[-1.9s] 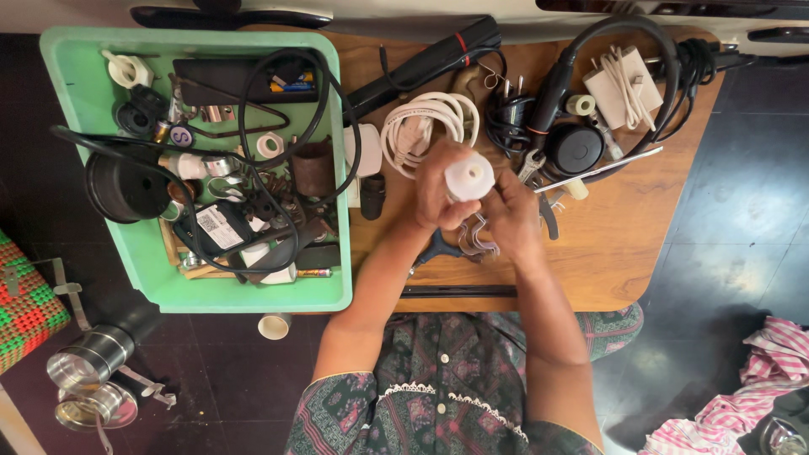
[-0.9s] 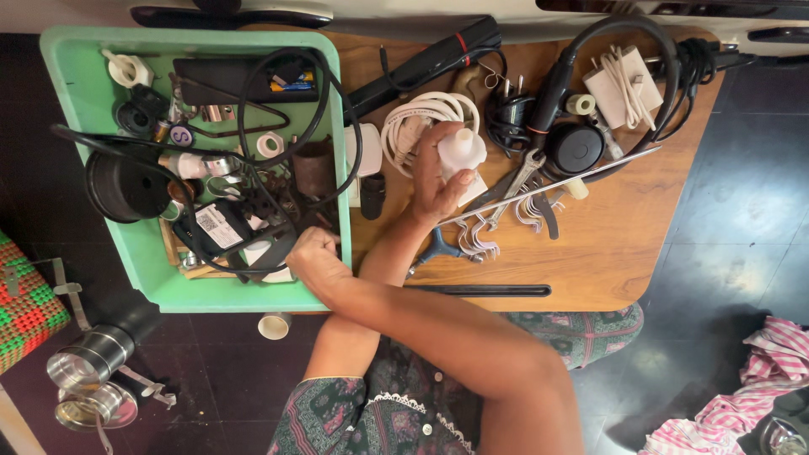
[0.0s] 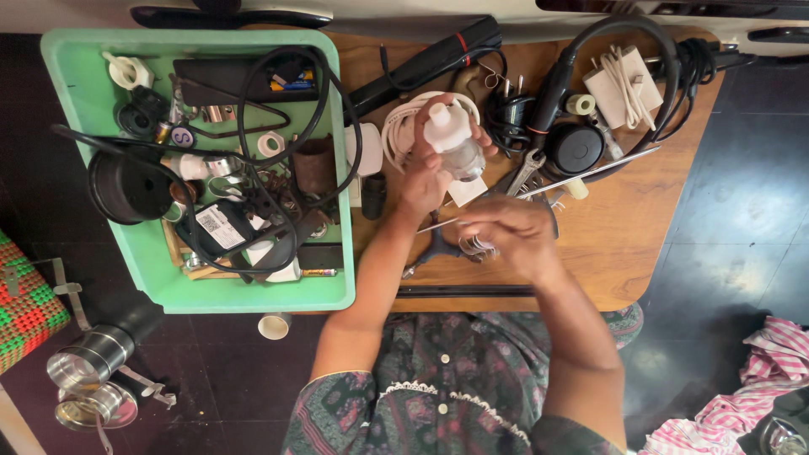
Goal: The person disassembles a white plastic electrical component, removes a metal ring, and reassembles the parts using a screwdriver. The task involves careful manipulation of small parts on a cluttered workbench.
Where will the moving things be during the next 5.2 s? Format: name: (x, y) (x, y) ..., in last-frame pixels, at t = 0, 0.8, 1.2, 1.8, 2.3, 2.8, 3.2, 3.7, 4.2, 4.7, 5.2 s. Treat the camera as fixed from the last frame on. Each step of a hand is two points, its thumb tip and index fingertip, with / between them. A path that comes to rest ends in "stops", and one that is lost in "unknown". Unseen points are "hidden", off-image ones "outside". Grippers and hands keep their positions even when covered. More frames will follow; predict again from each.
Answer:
clear plastic component with white nozzle cap: (453, 138) (463, 139) (474, 148) (487, 157) (484, 151) (472, 144) (484, 139) stops
left hand: (436, 157)/(450, 96) (481, 166)/(458, 105) (494, 172)/(466, 116) (510, 179)/(483, 128) (507, 176)/(478, 121) (501, 174)/(464, 115) (489, 171)/(473, 109) (488, 172)/(479, 110) stops
right hand: (469, 225)/(463, 216) (497, 179)/(503, 170) (498, 175)/(501, 166) (501, 172)/(505, 161) (495, 167)/(506, 168) (502, 172)/(509, 162) stops

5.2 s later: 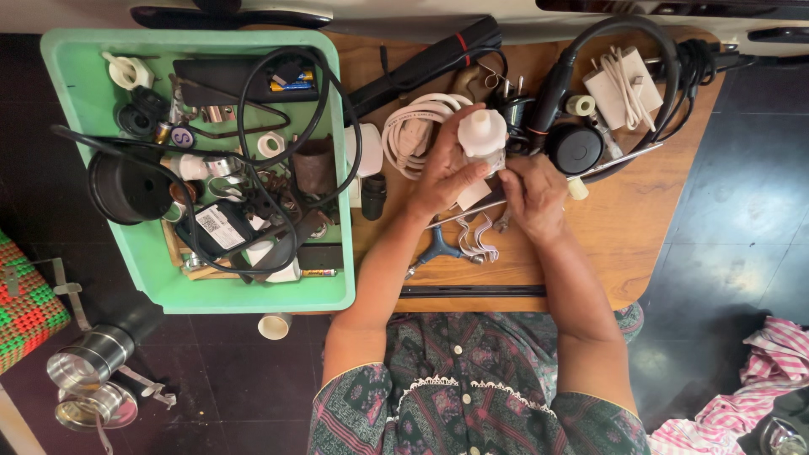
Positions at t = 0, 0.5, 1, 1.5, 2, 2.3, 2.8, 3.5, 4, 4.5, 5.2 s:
clear plastic component with white nozzle cap: (483, 138) (480, 134) (481, 135) (444, 134) (440, 147) (447, 149) (440, 152) (453, 146) stops
small thin metal screwdriver: hidden hidden hidden hidden (483, 132) (483, 148) (482, 174) stops
left hand: (488, 167)/(478, 105) (486, 166)/(473, 105) (488, 166)/(476, 103) (452, 164)/(444, 104) (467, 165)/(431, 121) (459, 174)/(437, 121) (450, 177)/(438, 126) (464, 172)/(448, 122) stops
right hand: (502, 167)/(510, 164) (502, 168)/(513, 158) (502, 167)/(509, 160) (511, 164)/(518, 153) (491, 141)/(490, 133) (492, 162)/(501, 151) (486, 171)/(491, 166) stops

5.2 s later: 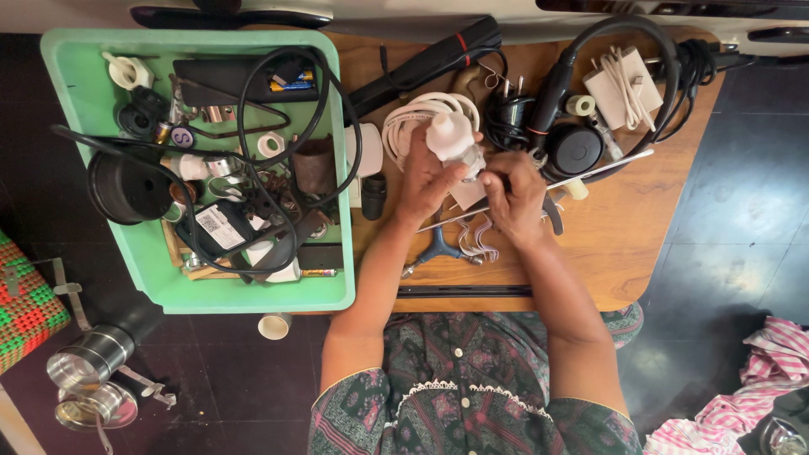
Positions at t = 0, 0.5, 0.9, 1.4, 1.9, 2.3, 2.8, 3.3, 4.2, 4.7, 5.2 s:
clear plastic component with white nozzle cap: (454, 142) (454, 140) (456, 140) (455, 140) (463, 156) (456, 147) (469, 163) (462, 155) (462, 156) (453, 148) (451, 153)
left hand: (464, 166)/(449, 119) (463, 166)/(445, 115) (466, 165)/(449, 117) (466, 164)/(448, 119) (473, 180)/(457, 135) (465, 175)/(450, 119) (482, 186)/(472, 139) (480, 178)/(461, 128) (489, 183)/(467, 135) (478, 172)/(467, 138) (480, 178)/(465, 141)
right hand: (481, 169)/(490, 164) (482, 171)/(492, 162) (482, 164)/(489, 162) (485, 169)/(491, 163) (490, 165)/(495, 162) (484, 175)/(488, 166) (495, 164)/(498, 161) (490, 170)/(500, 144) (497, 169)/(502, 156) (435, 260)/(422, 236) (160, 237)/(164, 223)

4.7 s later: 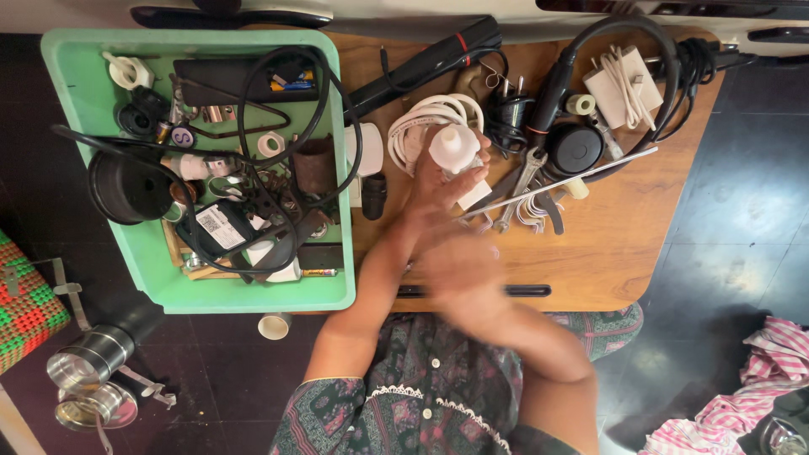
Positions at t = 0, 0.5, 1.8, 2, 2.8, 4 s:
clear plastic component with white nozzle cap: (455, 149) (454, 154) (480, 176) (476, 173) (461, 166) (485, 168)
shiny metal ring: (173, 210) hidden (513, 176) (508, 173) (499, 173) (539, 173)
left hand: (480, 174)/(469, 139) (482, 179)/(468, 143) (500, 199)/(487, 157) (497, 190)/(480, 151) (486, 184)/(468, 143) (513, 195)/(496, 137)
right hand: (437, 262)/(423, 237) (164, 237)/(169, 223) (532, 179)/(522, 166) (525, 175)/(525, 169) (524, 189)/(518, 178) (566, 172)/(557, 171)

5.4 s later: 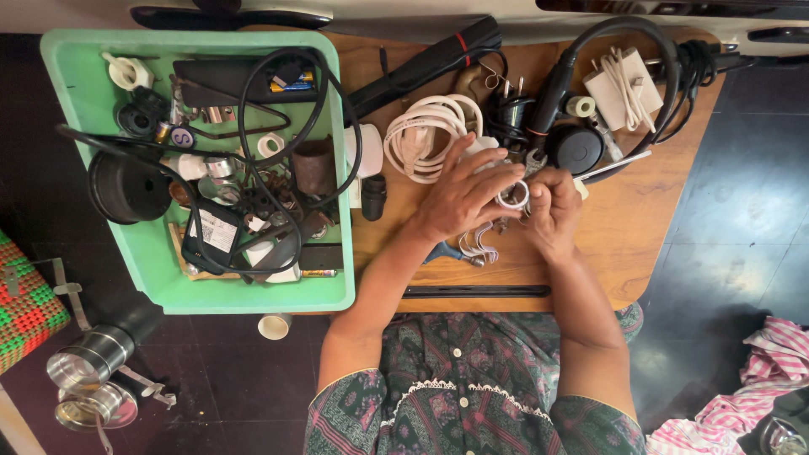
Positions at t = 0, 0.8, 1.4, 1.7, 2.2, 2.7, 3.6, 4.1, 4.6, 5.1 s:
left hand: (518, 216)/(519, 172) (513, 207)/(524, 177) (506, 202)/(516, 169) (504, 199)/(517, 168) (509, 208)/(517, 166) (510, 206)/(521, 166) (500, 198)/(496, 169) (509, 209)/(508, 164) (509, 200)/(510, 161) (510, 212)/(510, 166)
right hand: (536, 185)/(537, 183) (541, 193)/(539, 193) (531, 185)/(539, 183) (529, 192)/(538, 180) (532, 192)/(535, 185) (536, 187)/(533, 193) (519, 193)/(520, 185) (519, 195)/(528, 190) (524, 192)/(532, 183) (526, 194)/(535, 182)

